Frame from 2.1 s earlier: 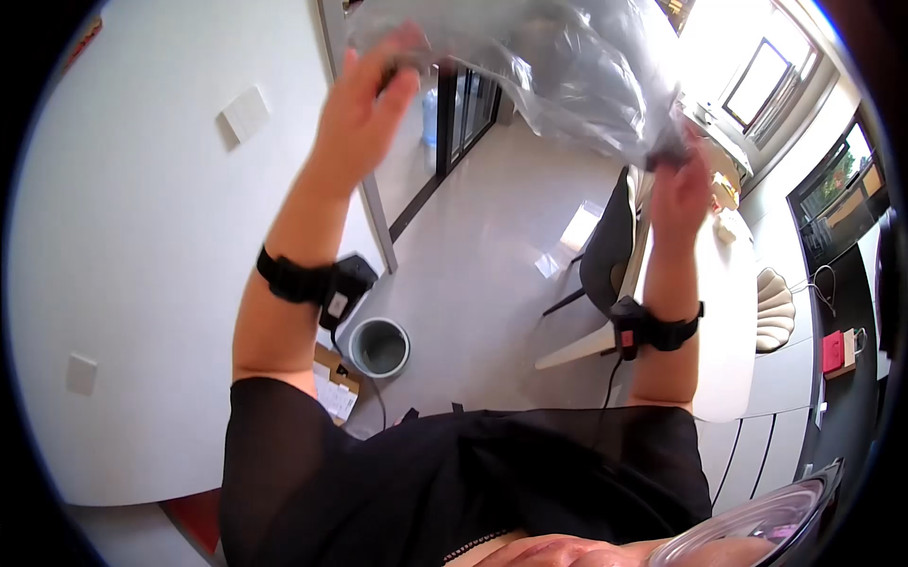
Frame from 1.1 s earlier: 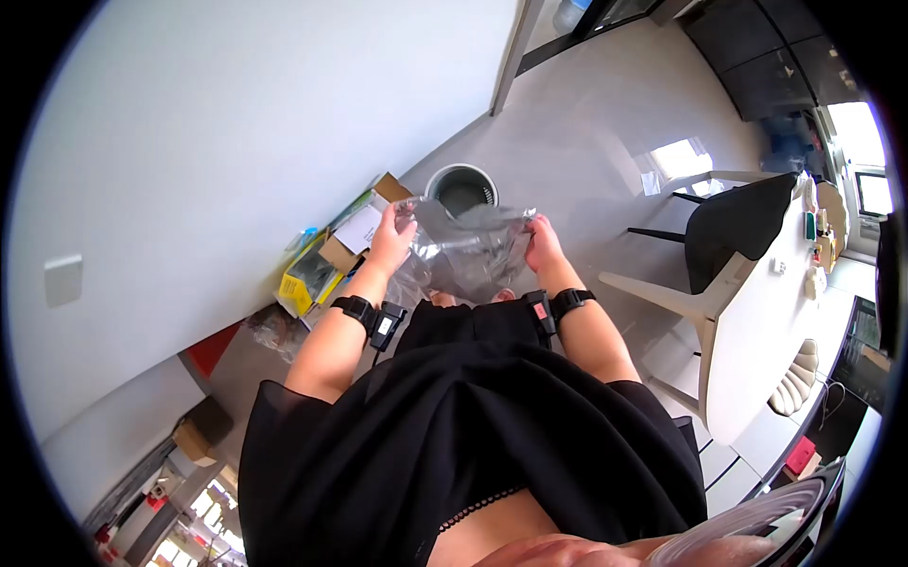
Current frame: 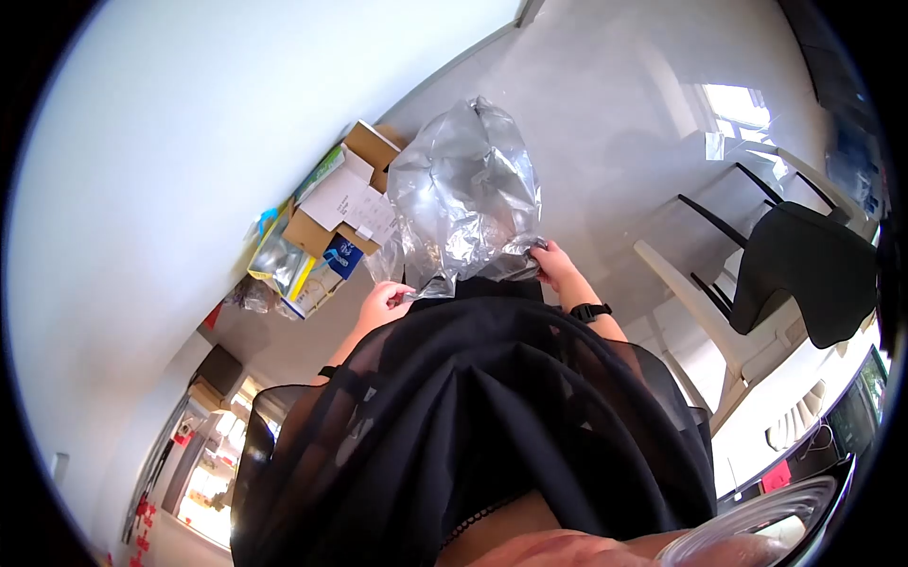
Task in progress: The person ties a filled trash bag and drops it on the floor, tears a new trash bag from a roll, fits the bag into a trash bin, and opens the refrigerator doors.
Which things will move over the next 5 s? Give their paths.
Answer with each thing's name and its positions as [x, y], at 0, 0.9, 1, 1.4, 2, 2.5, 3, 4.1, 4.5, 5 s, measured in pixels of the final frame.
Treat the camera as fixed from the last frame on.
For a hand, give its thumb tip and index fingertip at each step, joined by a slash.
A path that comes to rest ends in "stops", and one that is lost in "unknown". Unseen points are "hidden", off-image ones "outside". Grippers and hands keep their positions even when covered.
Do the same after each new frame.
translucent gray trash bag: [465, 198] [491, 171] [502, 166] [457, 149] [476, 145] [475, 143] [485, 166] [500, 172] [497, 164] [502, 144]
white trash bin rim ring: [465, 151] [465, 151] [465, 151] [465, 151] [465, 151] [473, 147] [487, 168] [504, 175] [505, 162] [511, 140]
left hand: [408, 306]/[410, 292] [439, 148]/[443, 147] [458, 137]/[462, 135] [377, 116]/[365, 115] [451, 123]/[452, 103] [447, 111]/[446, 105] [444, 128]/[442, 112] [417, 185]/[419, 179] [446, 202]/[454, 190] [478, 194]/[465, 186]
right hand: [531, 250]/[534, 243] [564, 158]/[567, 148] [559, 161]/[569, 154] [515, 144]/[530, 139] [518, 119]/[519, 115] [532, 127]/[540, 120] [534, 151]/[541, 147] [562, 182]/[555, 182] [558, 177]/[555, 174] [557, 176]/[558, 171]

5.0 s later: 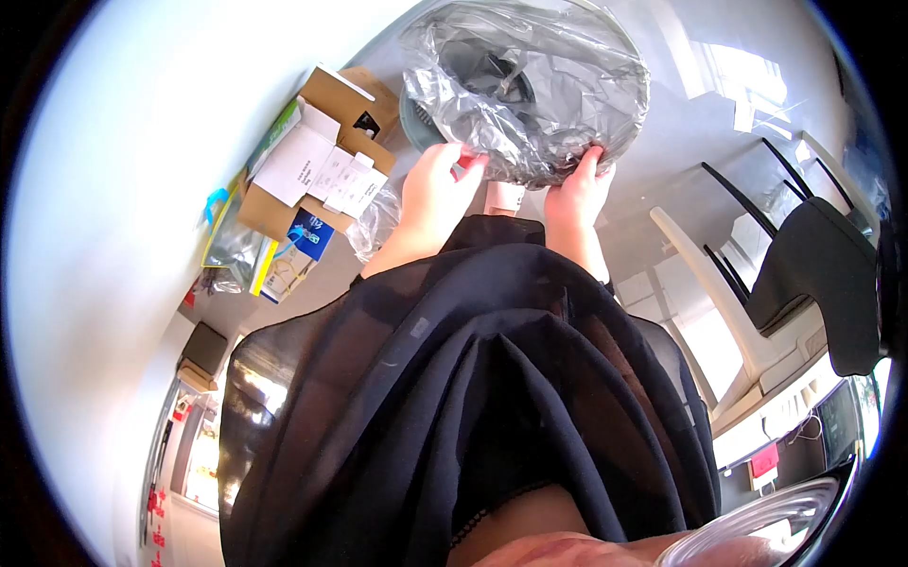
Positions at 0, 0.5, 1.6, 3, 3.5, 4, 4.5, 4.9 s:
translucent gray trash bag: [522, 94] [487, 113] [445, 129] [484, 90] [506, 83] [505, 74] [495, 76] [491, 78]
round gray trash bin: [457, 105] [457, 105] [457, 105] [482, 98] [506, 88] [505, 80] [495, 80] [491, 82]
white trash bin rim ring: [531, 88] [491, 107] [446, 128] [484, 90] [506, 83] [505, 73] [495, 75] [491, 77]
left hand: [488, 167]/[467, 154] [380, 99]/[392, 95] [402, 85]/[396, 68] [442, 40]/[434, 28] [435, 54]/[423, 35] [445, 41]/[442, 33] [429, 34]/[433, 25] [416, 31]/[410, 21]
right hand: [599, 145]/[597, 136] [573, 149]/[571, 136] [513, 126]/[514, 126] [542, 85]/[554, 85] [567, 100]/[574, 101] [552, 104]/[572, 99] [551, 102]/[564, 97] [551, 100]/[562, 96]

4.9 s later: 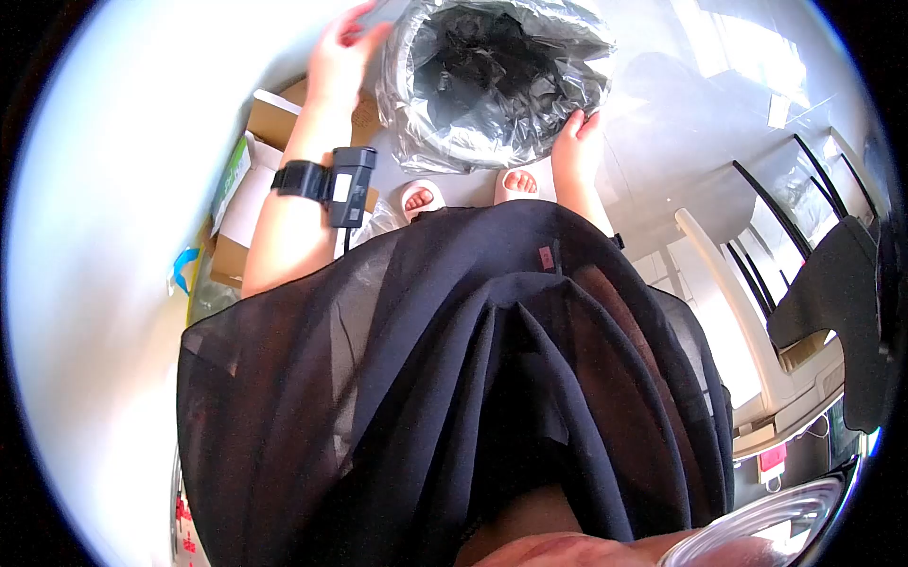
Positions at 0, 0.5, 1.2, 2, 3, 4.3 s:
translucent gray trash bag: [494, 79] [496, 74] [503, 72] [513, 68] [500, 68] [459, 70]
round gray trash bin: [494, 82] [496, 77] [503, 75] [513, 71] [500, 70] [458, 74]
white trash bin rim ring: [494, 77] [496, 71] [503, 69] [513, 65] [500, 65] [459, 67]
left hand: [380, 25]/[371, 11] [359, 78]/[387, 78] [332, 74]/[354, 52] [414, 41]/[423, 34] outside [371, 37]/[354, 25]
right hand: [578, 110]/[590, 102] [575, 109]/[588, 102] [576, 109]/[586, 106] [574, 107]/[589, 101] [576, 109]/[586, 101] [545, 122]/[579, 98]

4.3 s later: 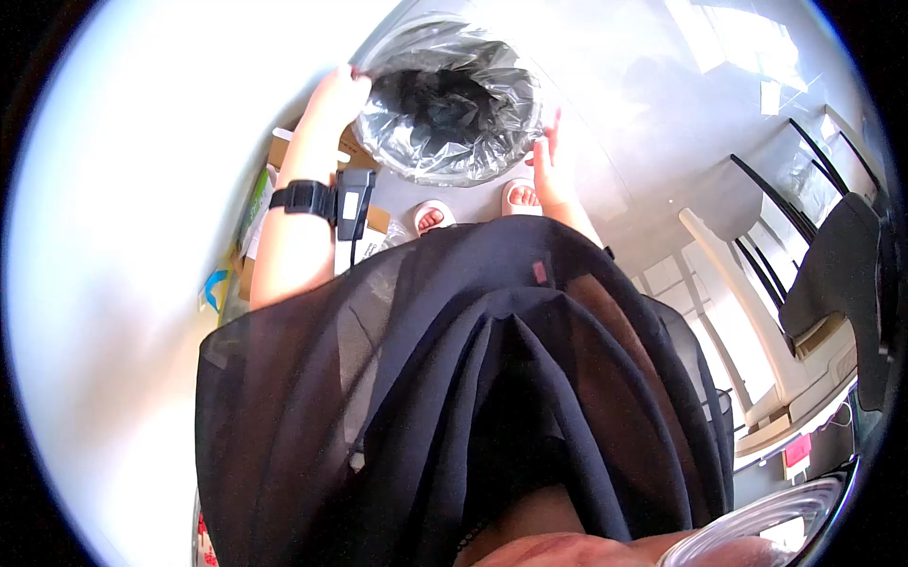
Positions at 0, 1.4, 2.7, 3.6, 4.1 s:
translucent gray trash bag: [448, 102] [505, 257] hidden hidden hidden
round gray trash bin: [448, 105] [494, 263] hidden hidden hidden
white trash bin rim ring: [448, 99] [510, 254] hidden hidden hidden
left hand: [371, 77]/[355, 66] [343, 448]/[333, 420] unknown
right hand: [529, 140]/[561, 114] [602, 493]/[597, 483] unknown

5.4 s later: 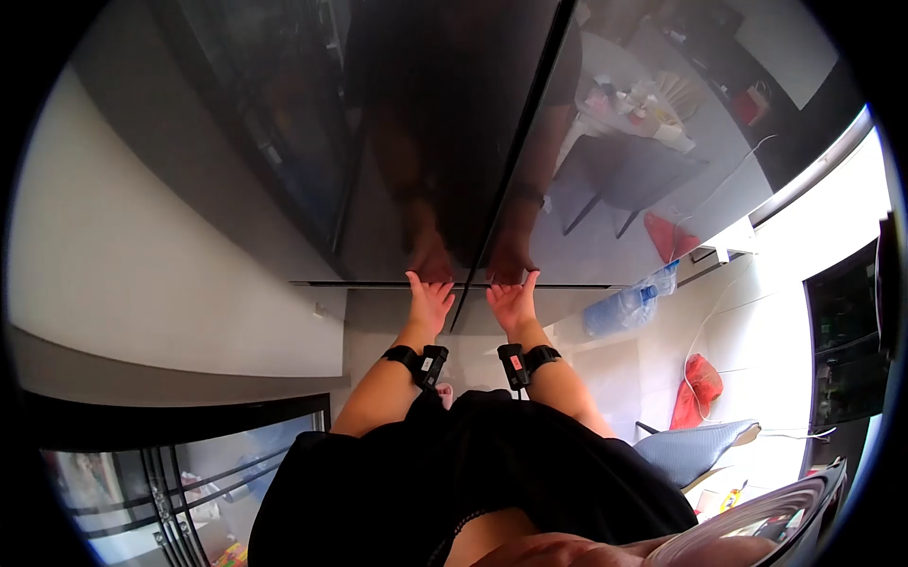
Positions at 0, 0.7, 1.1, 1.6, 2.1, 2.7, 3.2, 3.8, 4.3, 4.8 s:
right upper refrigerator door: [645, 156] [829, 233] [826, 220] [780, 236] stops
left upper refrigerator door: [340, 142] [349, 64] [318, 54] [275, 118] [100, 257] [79, 262] [80, 277] [62, 241] stops
left hand: [406, 270]/[431, 276] [407, 271]/[436, 272] [387, 260]/[418, 271] [363, 345]/[384, 350] [161, 460]/[166, 419] [130, 441]/[130, 408] [144, 423]/[141, 408] [128, 456]/[118, 452] unknown
right hand: [539, 271]/[507, 271] [606, 413]/[590, 410] [669, 402]/[666, 391] [622, 431]/[612, 433] [588, 425]/[584, 426] [558, 367]/[544, 357] unknown

